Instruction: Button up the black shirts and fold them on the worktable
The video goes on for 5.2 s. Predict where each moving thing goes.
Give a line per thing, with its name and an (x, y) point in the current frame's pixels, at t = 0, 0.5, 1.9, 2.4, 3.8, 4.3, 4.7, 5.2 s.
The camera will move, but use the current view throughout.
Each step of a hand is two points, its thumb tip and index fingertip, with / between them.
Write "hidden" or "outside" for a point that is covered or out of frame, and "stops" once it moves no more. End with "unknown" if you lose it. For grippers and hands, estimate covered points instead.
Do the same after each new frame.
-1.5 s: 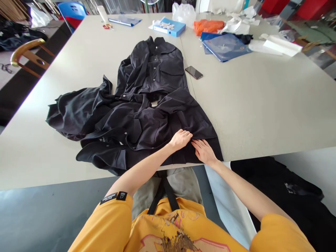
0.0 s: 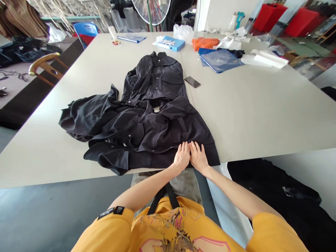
left hand: (188, 154)/(190, 145) (185, 154)/(190, 145) (186, 153)/(189, 144) (186, 152)/(189, 144) (199, 134)/(202, 136) (198, 132)/(202, 135) stops
right hand: (191, 154)/(189, 144) (190, 154)/(187, 144) (190, 152)/(186, 143) (191, 151)/(187, 144) (188, 147)/(191, 149) unknown

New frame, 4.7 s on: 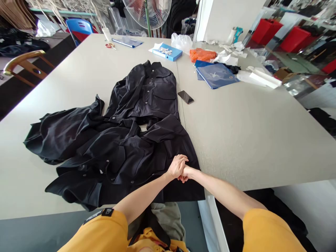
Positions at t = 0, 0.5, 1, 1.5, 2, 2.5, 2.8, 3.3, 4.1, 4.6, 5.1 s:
left hand: (184, 161)/(188, 163) (183, 160)/(187, 163) (157, 177)/(160, 172) (156, 172)/(160, 164) (151, 178)/(160, 176) (149, 183)/(160, 182) (148, 181)/(160, 179) (148, 181)/(160, 179) (149, 189)/(157, 182) (170, 171)/(176, 170) (171, 168)/(176, 170)

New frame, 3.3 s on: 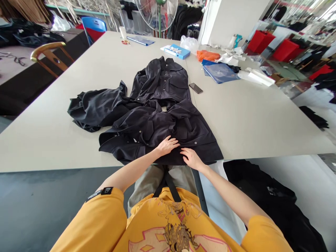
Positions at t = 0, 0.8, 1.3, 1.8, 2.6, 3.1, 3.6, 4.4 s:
black snap-button shirt: (162, 134) (163, 135) (161, 135) (161, 136) (162, 136) (162, 136) (163, 135) (169, 130)
left hand: (171, 147)/(180, 146) (172, 152)/(178, 147) (189, 138)/(193, 138) (190, 135)/(193, 138) (190, 136)/(191, 139) (190, 137)/(192, 140) (189, 136)/(192, 138) (174, 142)/(176, 141)
right hand: (184, 156)/(179, 153) (177, 146)/(185, 153) unknown

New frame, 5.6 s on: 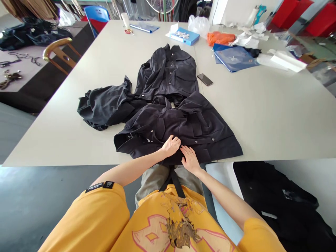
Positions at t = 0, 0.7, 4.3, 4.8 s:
left hand: (178, 144)/(180, 144) (172, 147)/(180, 142) (188, 131)/(190, 134) (164, 146)/(167, 143)
right hand: (184, 157)/(180, 149) (178, 140)/(183, 150) (179, 144)/(181, 149) (180, 136)/(184, 148)

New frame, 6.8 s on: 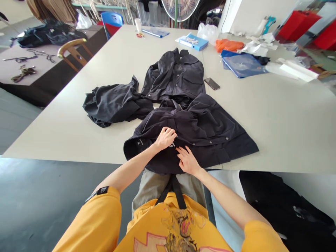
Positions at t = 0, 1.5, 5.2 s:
left hand: (174, 137)/(177, 138) (170, 163)/(176, 155) (188, 141)/(191, 144)
right hand: (181, 160)/(176, 157) (174, 152)/(185, 157) (191, 142)/(188, 138)

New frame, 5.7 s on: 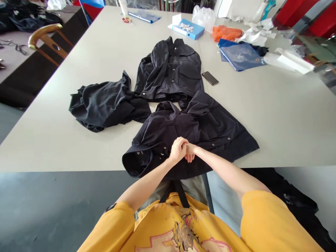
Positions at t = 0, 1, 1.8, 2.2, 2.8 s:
black snap-button shirt: (189, 134) (204, 121) (206, 125) (208, 127) (207, 128)
left hand: (183, 144)/(188, 145) (181, 135)/(186, 130) (184, 147)/(185, 147) (183, 151)/(185, 152) (180, 158)/(187, 153)
right hand: (174, 157)/(184, 159) (185, 154)/(181, 150) (186, 159)/(182, 151) (188, 163)/(183, 155) (189, 153)/(188, 152)

